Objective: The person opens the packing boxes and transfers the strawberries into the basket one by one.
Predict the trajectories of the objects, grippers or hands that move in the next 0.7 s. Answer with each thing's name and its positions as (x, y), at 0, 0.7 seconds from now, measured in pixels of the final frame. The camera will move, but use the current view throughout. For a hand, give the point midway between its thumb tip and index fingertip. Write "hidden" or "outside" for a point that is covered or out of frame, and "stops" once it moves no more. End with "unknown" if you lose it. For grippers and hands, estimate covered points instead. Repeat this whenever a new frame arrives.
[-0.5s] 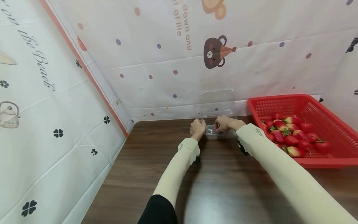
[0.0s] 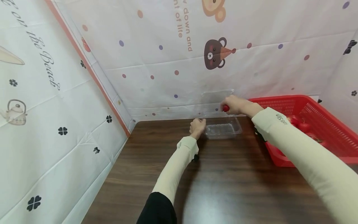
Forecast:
red strawberry: (225, 108) (263, 91)
right hand: (227, 112) (259, 96)

